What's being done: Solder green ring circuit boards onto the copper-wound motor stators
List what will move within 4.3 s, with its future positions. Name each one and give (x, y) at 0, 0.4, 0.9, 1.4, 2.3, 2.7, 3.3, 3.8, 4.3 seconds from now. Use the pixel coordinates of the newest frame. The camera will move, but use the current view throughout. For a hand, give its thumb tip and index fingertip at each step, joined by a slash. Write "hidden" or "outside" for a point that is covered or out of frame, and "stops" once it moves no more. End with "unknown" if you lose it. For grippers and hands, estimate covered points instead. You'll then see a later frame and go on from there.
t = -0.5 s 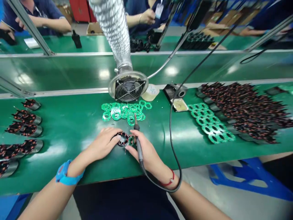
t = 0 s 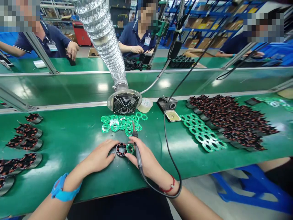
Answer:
corded soldering iron: (138, 154) (128, 148) (133, 150) (137, 155) (141, 157) (142, 156) (138, 154) (130, 150) (131, 152)
copper-wound motor stator: (121, 150) (123, 147) (124, 148) (127, 150) (126, 151) (126, 151) (124, 150) (121, 147) (120, 146)
green ring circuit board: (130, 149) (123, 144) (126, 145) (128, 147) (127, 150) (127, 150) (125, 148) (122, 144) (120, 144)
left hand: (114, 154)/(121, 144) (120, 152)/(123, 142) (120, 150)/(124, 143) (129, 152)/(130, 143) (127, 155)/(130, 145) (128, 153)/(130, 144) (126, 156)/(126, 136) (115, 145)/(115, 148) (116, 141)/(115, 143)
right hand: (128, 154)/(128, 138) (126, 145)/(119, 136) (123, 150)/(123, 138) (133, 153)/(128, 140) (132, 154)/(132, 143) (132, 153)/(132, 143) (130, 153)/(128, 139) (120, 150)/(121, 138) (124, 149)/(120, 141)

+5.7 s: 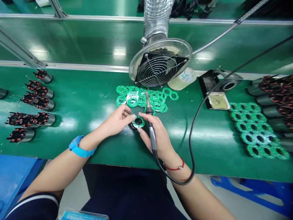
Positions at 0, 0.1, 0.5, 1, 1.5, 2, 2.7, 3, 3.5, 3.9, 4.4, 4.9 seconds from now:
corded soldering iron: (152, 132) (156, 129) (152, 134) (150, 136) (175, 138) (165, 134) (154, 131) (150, 134) (151, 137) (162, 137) (178, 141) (175, 136)
left hand: (134, 118)/(132, 117) (133, 127)/(132, 123) (132, 120)/(131, 121) (131, 119)/(129, 122) (128, 120)/(128, 121) (128, 120)/(128, 121) (130, 123)/(131, 124) (132, 121)/(132, 123) (131, 116)/(131, 118) stops
right hand: (140, 128)/(140, 114) (142, 126)/(146, 112) (139, 129)/(141, 116) (140, 131)/(136, 119) (163, 134)/(159, 125) unknown

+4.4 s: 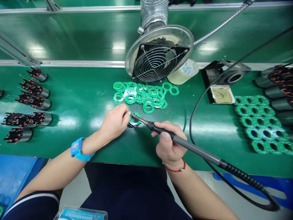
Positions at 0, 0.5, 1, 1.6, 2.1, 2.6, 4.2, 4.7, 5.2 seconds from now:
corded soldering iron: (176, 139) (173, 134) (153, 130) (149, 130) (150, 129) (147, 131) (209, 102) (224, 102) (226, 135)
copper-wound motor stator: (134, 122) (135, 120) (133, 121) (136, 123) (139, 122) (142, 125) (66, 50) stops
green ring circuit board: (136, 119) (136, 118) (135, 119) (138, 121) (141, 119) (144, 124) (62, 44) stops
copper-wound motor stator: (41, 103) (41, 103) (41, 103) (41, 103) (41, 103) (41, 103) (41, 103) (35, 101) (37, 111)
left hand: (128, 112)/(127, 117) (128, 112)/(127, 116) (131, 123)/(136, 109) (135, 125)/(141, 112) (132, 124)/(138, 111) (134, 124)/(137, 111) (96, 44)/(84, 35) (50, 100)/(41, 96) (52, 110)/(45, 108)
right hand: (160, 132)/(154, 125) (158, 129)/(162, 115) (138, 125)/(144, 110) (135, 125)/(141, 110) (137, 123)/(141, 109) (137, 122)/(139, 108) (203, 83)/(205, 70) (206, 89)/(212, 70) (200, 124)/(198, 108)

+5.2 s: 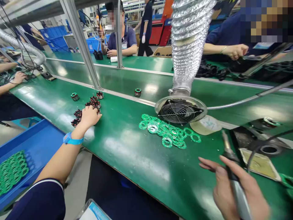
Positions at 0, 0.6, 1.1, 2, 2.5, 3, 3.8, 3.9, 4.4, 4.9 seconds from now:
corded soldering iron: (237, 186) (194, 177) (170, 150) (173, 157) (191, 172) (199, 178) (200, 180) (200, 180) (192, 183) (198, 183)
copper-wound motor stator: (93, 112) (134, 138) (140, 143) (145, 140) (150, 145) stops
left hand: (101, 115)/(96, 112) (131, 133)/(136, 125) (142, 151)/(145, 140) (146, 147)/(152, 135) (151, 151)/(154, 141) (152, 151)/(156, 140) stops
right hand: (211, 166)/(212, 155) (180, 161)/(177, 151) (167, 148)/(167, 138) (168, 153)/(166, 141) (177, 157)/(176, 148) (181, 165)/(179, 162) (181, 165)/(179, 161) (180, 165)/(179, 161) (176, 167)/(176, 164) (182, 167)/(185, 159)

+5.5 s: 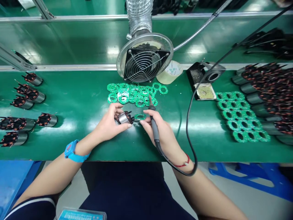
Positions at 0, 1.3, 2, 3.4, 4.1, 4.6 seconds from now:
corded soldering iron: (155, 128) (142, 125) (144, 131) (145, 129) (138, 125) (137, 132)
copper-wound motor stator: (125, 118) (126, 124) (130, 123) (128, 122) (125, 120) (124, 120)
green ring circuit board: (140, 118) (132, 121) (131, 122) (129, 121) (125, 118) (124, 118)
left hand: (129, 125)/(124, 107) (123, 127)/(127, 120) (135, 129)/(132, 117) (130, 125)/(134, 114) (120, 118)/(120, 121) (121, 119)/(121, 120)
right hand: (142, 122)/(143, 112) (132, 124)/(131, 111) (138, 127)/(132, 115) (134, 126)/(135, 116) (125, 124)/(127, 112) (127, 127)/(121, 117)

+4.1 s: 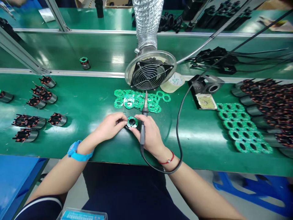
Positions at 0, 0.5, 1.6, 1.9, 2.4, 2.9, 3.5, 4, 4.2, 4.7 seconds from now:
corded soldering iron: (143, 129) (143, 135) (165, 133) (143, 130) (147, 130) (142, 136) (164, 134) (165, 135) (146, 133) (144, 130)
right hand: (131, 127)/(134, 116) (133, 130)/(129, 120) (150, 129)/(151, 116) (136, 128)/(130, 115) (137, 127)/(138, 112) (134, 131)/(128, 120) (149, 130)/(147, 122) (152, 130)/(149, 122) (135, 130)/(132, 116) (132, 129)/(134, 114)

